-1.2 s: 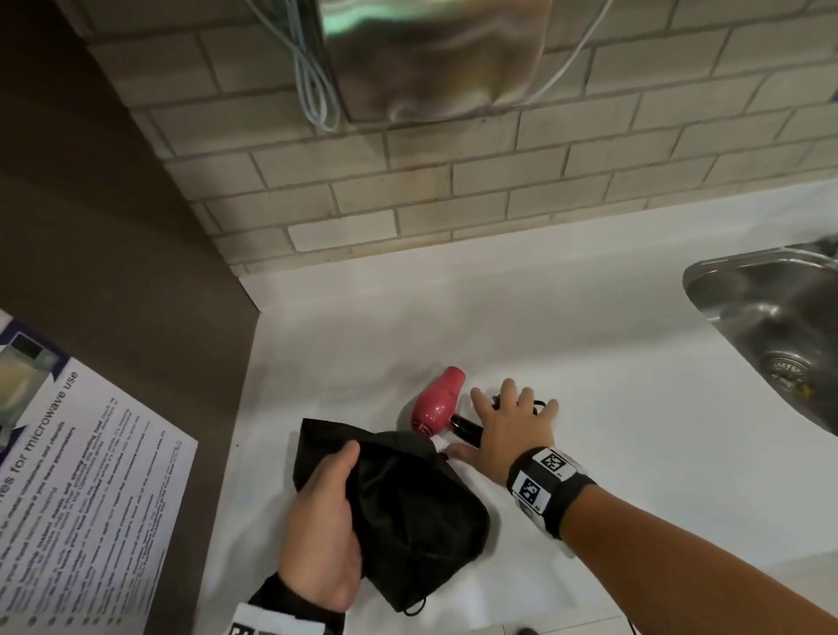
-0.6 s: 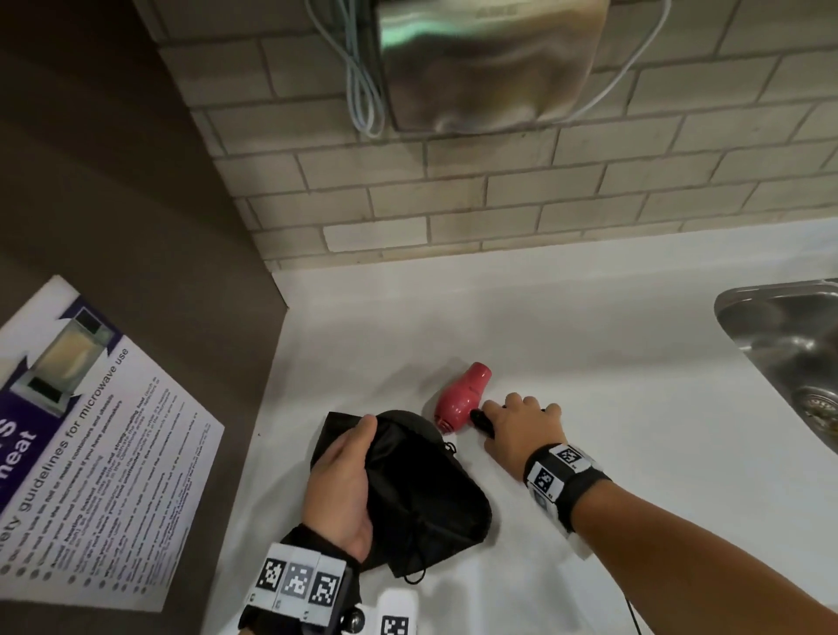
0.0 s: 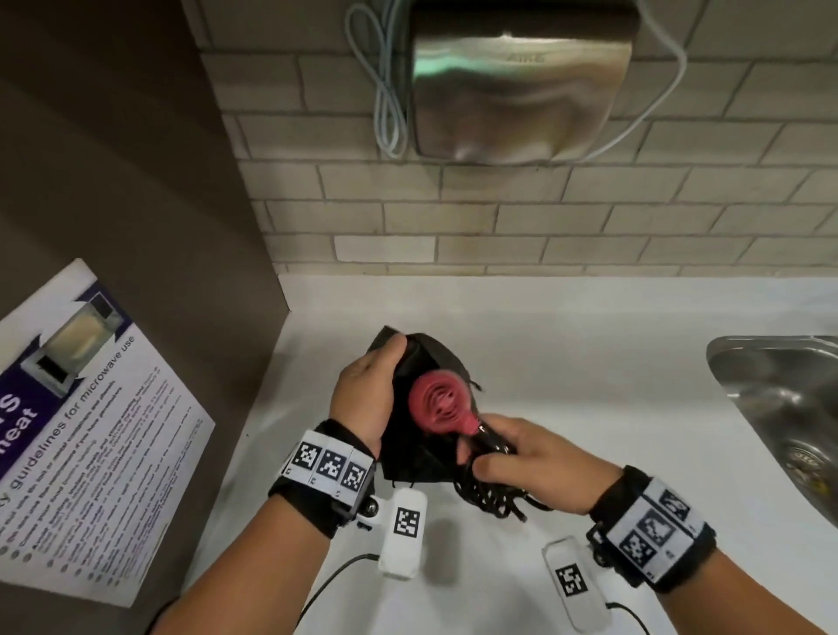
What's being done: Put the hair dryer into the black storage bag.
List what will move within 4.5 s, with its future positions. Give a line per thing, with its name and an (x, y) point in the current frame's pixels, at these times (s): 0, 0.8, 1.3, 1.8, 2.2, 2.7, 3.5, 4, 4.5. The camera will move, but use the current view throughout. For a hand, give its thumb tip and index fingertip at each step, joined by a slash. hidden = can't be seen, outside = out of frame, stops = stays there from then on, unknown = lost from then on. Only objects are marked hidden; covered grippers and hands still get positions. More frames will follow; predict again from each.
black drawstring storage bag: (410, 406) (469, 382) (465, 401) (465, 407) (456, 403) (462, 428) (455, 397) (408, 414) (370, 411)
left hand: (408, 336)/(418, 348) (446, 369)/(459, 388) (405, 359)/(421, 371) (414, 369)/(425, 379) (386, 364)/(394, 374) (409, 414)/(397, 415) (386, 375)/(369, 366) (387, 453)/(372, 410) (340, 400)/(349, 412)
right hand: (476, 467)/(464, 461) (444, 380)/(435, 407) (452, 407)/(443, 418) (455, 397)/(451, 396) (469, 326)/(468, 332) (510, 393)/(495, 397) (533, 385)/(552, 390) (454, 355)/(474, 361) (419, 319)/(430, 324)

